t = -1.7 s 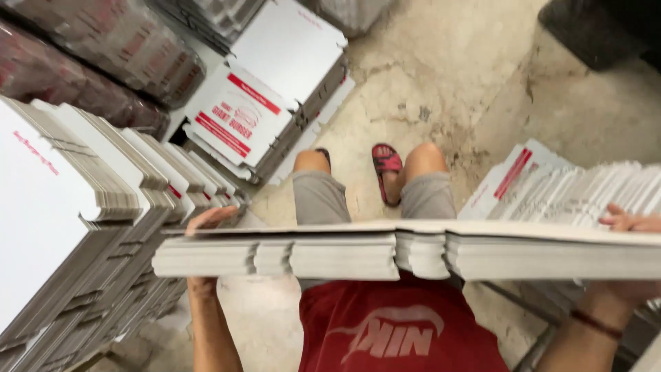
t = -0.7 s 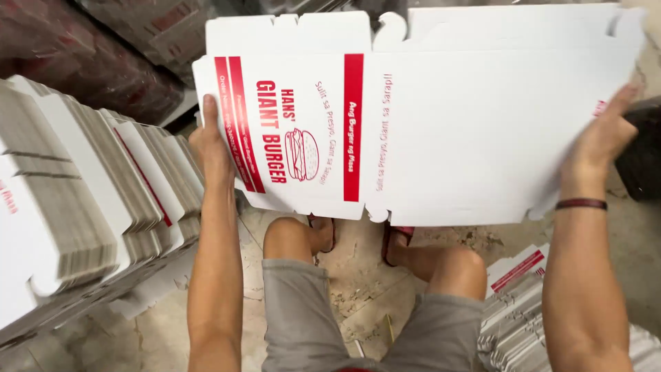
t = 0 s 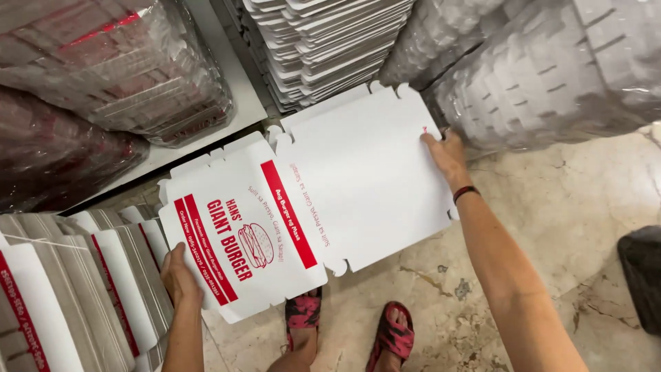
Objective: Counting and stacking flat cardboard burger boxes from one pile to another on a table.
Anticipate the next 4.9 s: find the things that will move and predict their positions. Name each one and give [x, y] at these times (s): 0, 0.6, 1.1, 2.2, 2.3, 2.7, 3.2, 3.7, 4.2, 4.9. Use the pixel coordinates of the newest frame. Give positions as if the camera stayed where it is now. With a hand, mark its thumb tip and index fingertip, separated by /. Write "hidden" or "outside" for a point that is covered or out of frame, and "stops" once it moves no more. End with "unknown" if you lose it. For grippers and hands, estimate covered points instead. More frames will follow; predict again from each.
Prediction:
bundle of flat white burger boxes: [310, 202] [295, 185] [297, 187] [292, 185] [294, 184] [297, 178] [302, 183] [300, 184] [303, 184] [307, 185]
left hand: [182, 245]/[189, 248] [209, 250]/[186, 249] [243, 305]/[188, 271] [244, 308]/[187, 274] [240, 300]/[186, 275] [243, 298]/[193, 281] [246, 298]/[192, 281] [245, 299]/[194, 280] [246, 298]/[204, 286] [247, 297]/[197, 289]
right hand: [423, 136]/[434, 135] [408, 135]/[429, 150] [426, 184]/[423, 177] [415, 165]/[424, 169] [418, 167]/[425, 171] [417, 168]/[424, 169] [438, 190]/[441, 171] [425, 205]/[439, 202] [429, 201]/[440, 204] [429, 198]/[442, 194]

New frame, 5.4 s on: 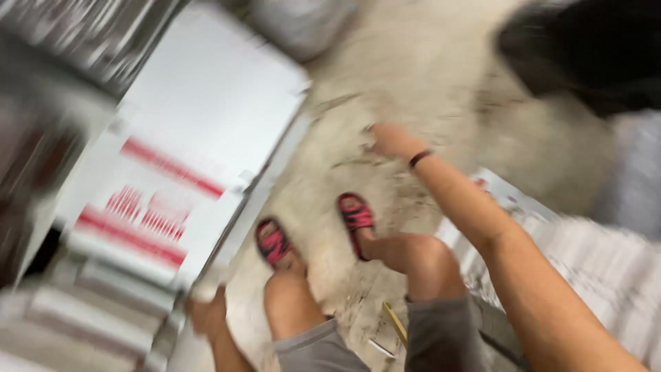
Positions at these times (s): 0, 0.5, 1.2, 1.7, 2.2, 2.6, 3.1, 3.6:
left hand: [224, 284]/[191, 297] [412, 211]/[393, 183] outside outside outside outside outside outside
right hand: [363, 150]/[367, 132] [582, 345]/[581, 329] [536, 334]/[529, 328] [554, 343]/[550, 345] [552, 343]/[546, 337] [561, 349]/[555, 342] [569, 350]/[565, 349] [558, 337]/[550, 312]

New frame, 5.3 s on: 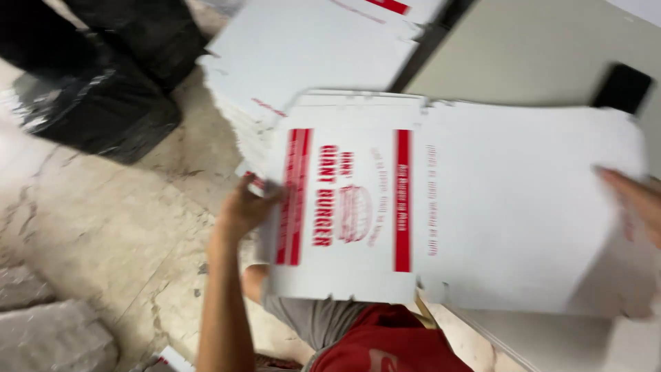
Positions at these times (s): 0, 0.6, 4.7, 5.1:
bundle of flat white burger boxes: [444, 202] [421, 205] hidden hidden
left hand: [289, 185]/[262, 179] [280, 166]/[277, 170] unknown
right hand: [592, 175]/[601, 183] [629, 105]/[648, 99] [550, 108]/[597, 81] [248, 271]/[258, 222]

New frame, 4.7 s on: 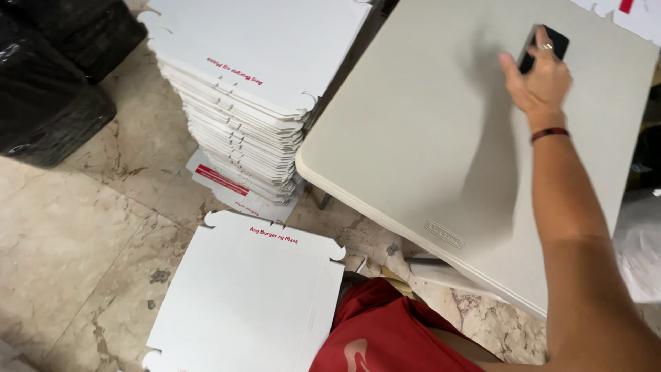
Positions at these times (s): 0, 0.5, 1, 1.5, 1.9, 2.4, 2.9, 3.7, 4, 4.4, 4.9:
bundle of flat white burger boxes: hidden hidden [243, 300] outside [247, 361] outside outside outside outside outside outside
right hand: [500, 59]/[536, 32] [225, 235]/[231, 188] [239, 231]/[256, 222] [231, 243]/[238, 232] [162, 266]/[149, 248] [124, 286]/[161, 258] outside outside outside outside outside

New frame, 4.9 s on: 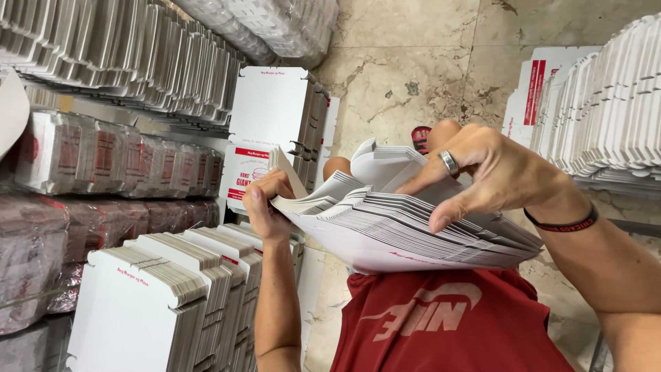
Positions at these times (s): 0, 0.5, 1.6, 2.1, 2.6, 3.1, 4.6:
bundle of flat white burger boxes: [382, 225] [383, 222] [385, 217] [386, 215] [390, 212] [393, 207] [372, 192]
left hand: [256, 187]/[291, 208] [260, 206]/[286, 211] [267, 203]/[292, 207] [270, 200]/[296, 206] [271, 201]/[293, 207] [274, 198]/[296, 205] [260, 173]/[270, 189]
right hand: [441, 230]/[408, 191] [420, 193]/[402, 135] [425, 171]/[404, 165] [438, 237]/[402, 183] [439, 224]/[409, 195] [437, 211]/[405, 173] [468, 137]/[473, 135]

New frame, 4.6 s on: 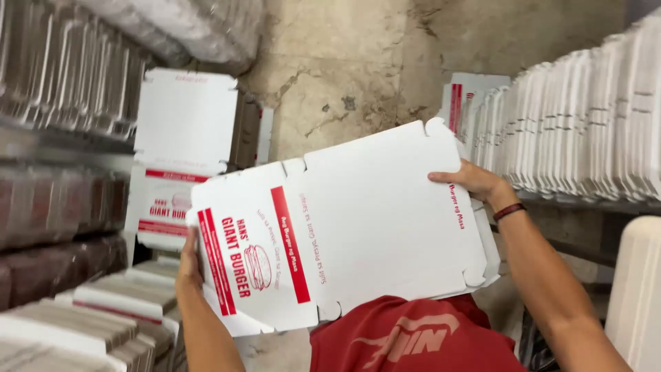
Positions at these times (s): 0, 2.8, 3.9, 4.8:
bundle of flat white burger boxes: [330, 232] [329, 234] [322, 238] [176, 161]
left hand: [192, 218]/[203, 230] [217, 242]/[230, 240] [175, 328]/[194, 331] [159, 255]/[172, 257]
right hand: [425, 176]/[428, 171] [622, 101]/[569, 110] [476, 145]/[461, 138] [194, 68]/[201, 65]

